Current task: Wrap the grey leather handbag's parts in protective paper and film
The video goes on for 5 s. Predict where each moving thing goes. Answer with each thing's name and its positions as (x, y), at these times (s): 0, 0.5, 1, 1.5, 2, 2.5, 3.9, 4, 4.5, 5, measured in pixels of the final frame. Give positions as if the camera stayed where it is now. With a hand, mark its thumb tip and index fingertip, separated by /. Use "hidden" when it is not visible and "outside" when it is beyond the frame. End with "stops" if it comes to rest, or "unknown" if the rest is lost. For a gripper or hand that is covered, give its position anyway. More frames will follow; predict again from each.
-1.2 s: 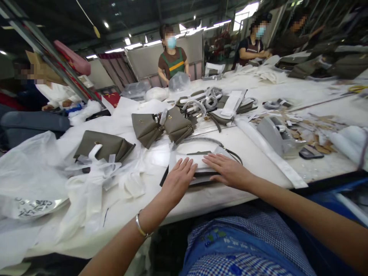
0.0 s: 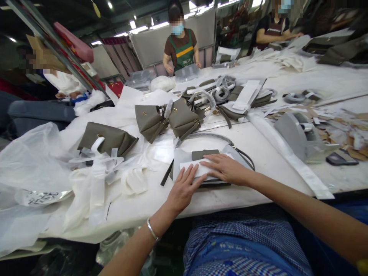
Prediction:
grey leather handbag with white paper wrapping: (208, 166) (208, 166) (208, 166) (208, 166) (208, 166) (208, 166) (207, 151) (211, 152) (220, 156) (226, 171)
left hand: (189, 184)/(205, 175) (190, 183)/(201, 172) (199, 186)/(203, 172) (205, 183)/(209, 171) (204, 183)/(212, 173) (203, 183)/(213, 173) (196, 169)/(191, 154) (197, 170)/(195, 156) (209, 173)/(214, 159) (223, 189)/(230, 181)
right hand: (208, 173)/(200, 163) (210, 180)/(203, 166) (213, 179)/(202, 172) (221, 175)/(207, 171) (303, 173)/(301, 163) (306, 161)/(298, 163) (213, 191)/(208, 170) (208, 187)/(202, 169) (211, 187)/(207, 179) (218, 150)/(215, 147)

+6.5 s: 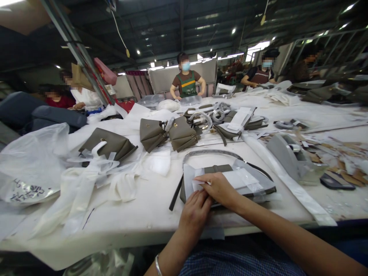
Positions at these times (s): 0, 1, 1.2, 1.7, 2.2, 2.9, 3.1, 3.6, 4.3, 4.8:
translucent protective film strip: hidden hidden hidden hidden hidden hidden hidden hidden (220, 239) (213, 208)
left hand: (217, 209)/(214, 195) (206, 205)/(204, 195) (205, 206)/(211, 194) (205, 207)/(213, 195) (206, 208)/(215, 198) stops
right hand: (204, 183)/(192, 181) (216, 209)/(205, 207) (214, 220)/(208, 216) (199, 175)/(196, 176) (210, 190)/(206, 191) (198, 173)/(202, 174) (200, 174)/(198, 174) (237, 243)/(223, 233) (234, 251)/(224, 237) (213, 209)/(209, 207)

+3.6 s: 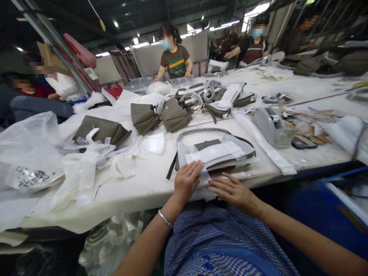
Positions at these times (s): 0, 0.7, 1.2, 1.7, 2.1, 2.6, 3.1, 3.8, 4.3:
translucent protective film strip: hidden (206, 191) (201, 170) (196, 151) (193, 137) (187, 131) (187, 138) (198, 168) (198, 167)
right hand: (220, 194)/(210, 188) (217, 197)/(209, 189) (202, 173)/(200, 172) (203, 161)/(197, 159) (194, 132)/(195, 134) (188, 118)/(188, 119) (187, 130)/(188, 131) (209, 180)/(201, 179) (211, 182)/(203, 181)

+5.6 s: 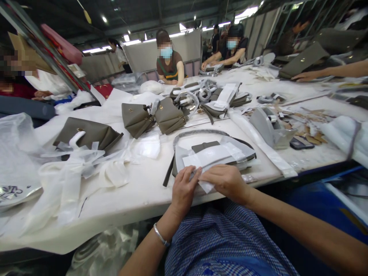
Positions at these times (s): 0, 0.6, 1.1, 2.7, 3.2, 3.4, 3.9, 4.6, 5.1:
translucent protective film strip: (204, 182) (196, 168) (194, 165) (195, 165) (195, 165) (194, 165) (193, 165) (195, 171) (198, 170)
left hand: (195, 179)/(200, 169) (193, 178)/(197, 171) (190, 178)/(197, 166) (192, 177)/(198, 166) (193, 177)/(196, 165) stops
right hand: (207, 177)/(199, 179) (192, 163)/(193, 161) (210, 144)/(207, 141) (301, 138)/(300, 142) (303, 146)/(302, 150) (298, 153)/(292, 152) (205, 171)/(208, 170) (197, 167)/(196, 165) (196, 166)/(193, 161)

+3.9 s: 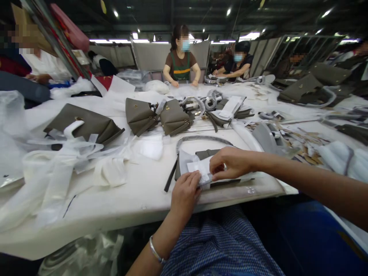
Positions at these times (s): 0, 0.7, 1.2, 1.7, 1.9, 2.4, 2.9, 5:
left hand: (197, 186)/(202, 174) (197, 186)/(199, 176) (196, 185)/(201, 175) (197, 188)/(201, 179) (197, 187)/(201, 179) (200, 185)/(205, 178) (198, 189)/(208, 178) unknown
right hand: (215, 180)/(217, 179) (202, 174)/(202, 172) (201, 172)/(198, 167) (195, 161)/(195, 154) (191, 155)/(191, 151) (190, 159)/(195, 159) (188, 151)/(194, 157) (269, 114)/(270, 113)

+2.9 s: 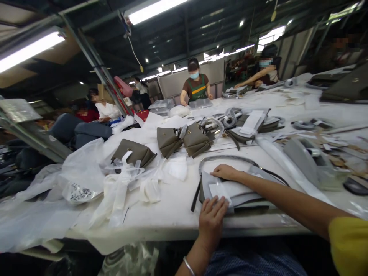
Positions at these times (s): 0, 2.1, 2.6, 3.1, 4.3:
grey leather handbag with white paper wrapping: (237, 192) hidden hidden hidden (260, 191)
coiled grey strap wrapped in film: (304, 126) (304, 125) (301, 131) (296, 132) (217, 165)
right hand: (209, 173)/(217, 178) (301, 126)/(304, 125) (296, 127)/(301, 127) (306, 138)/(306, 131) (270, 198)/(261, 189)

